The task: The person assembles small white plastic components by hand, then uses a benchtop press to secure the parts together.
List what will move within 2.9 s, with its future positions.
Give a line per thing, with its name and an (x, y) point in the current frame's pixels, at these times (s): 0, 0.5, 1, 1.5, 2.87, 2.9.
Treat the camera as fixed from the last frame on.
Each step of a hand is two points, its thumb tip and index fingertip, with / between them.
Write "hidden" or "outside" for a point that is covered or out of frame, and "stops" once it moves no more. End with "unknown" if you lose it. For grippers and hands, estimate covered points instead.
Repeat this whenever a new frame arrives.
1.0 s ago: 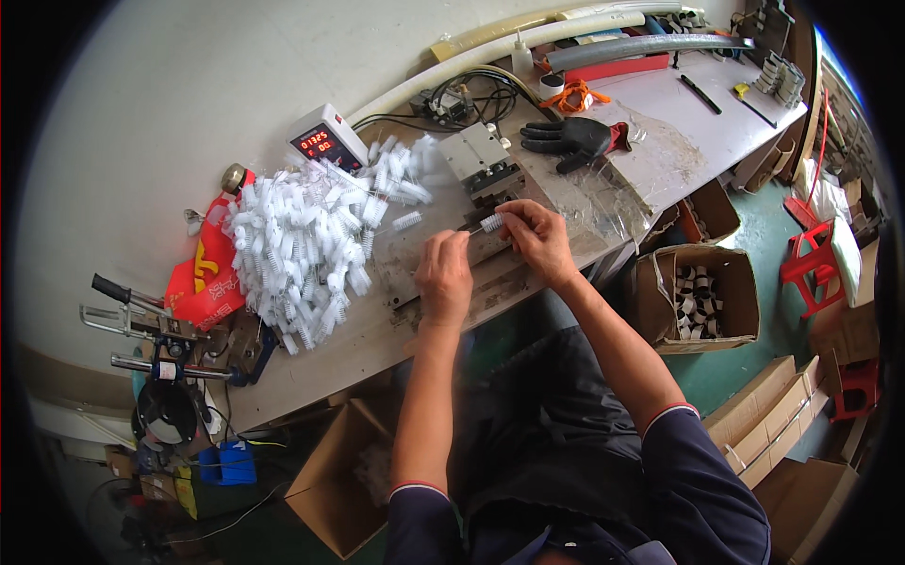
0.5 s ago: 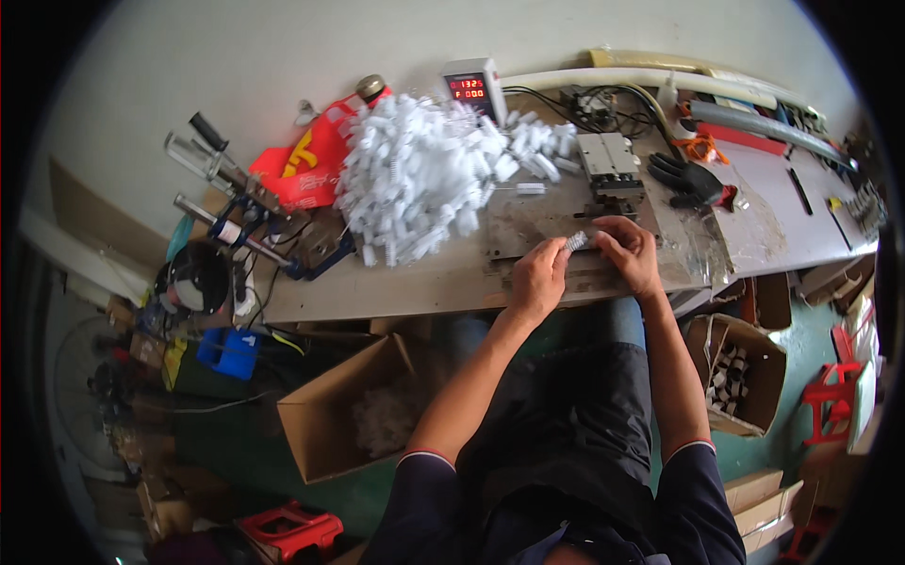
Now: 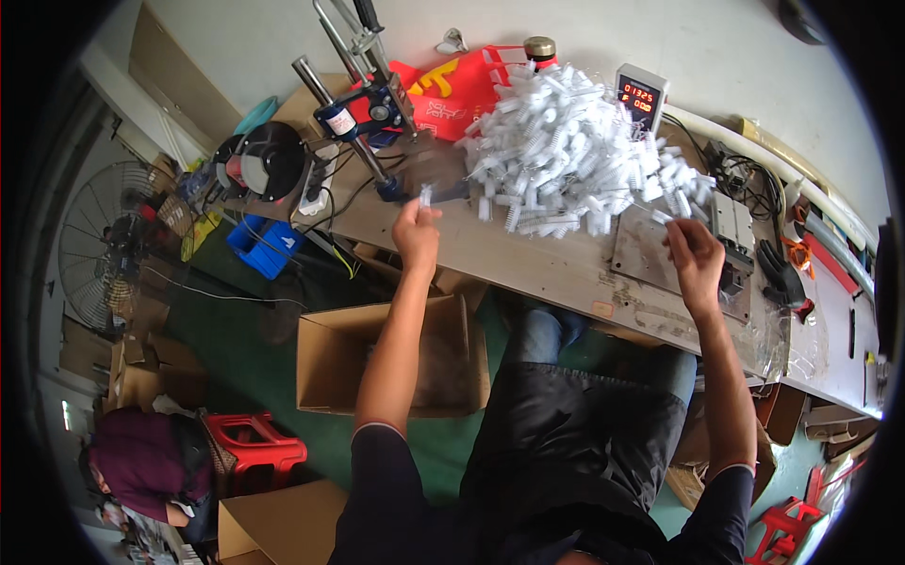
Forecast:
small white ribbed plastic component: (426, 195) (436, 161) stops
metal press lever with black grip: (373, 28) (373, 28) (355, 61) (432, 46) (460, 95) (459, 94)
left hand: (427, 208)/(432, 201) (437, 173)/(444, 171) (435, 176)/(437, 173) (439, 174)/(444, 169) (436, 178)/(445, 178) (436, 177)/(445, 177)
right hand: (671, 228)/(667, 227) (454, 57)/(460, 49) (359, 2)/outside (464, 13)/(481, 11) (485, 107)/(502, 103) (486, 106)/(503, 102)

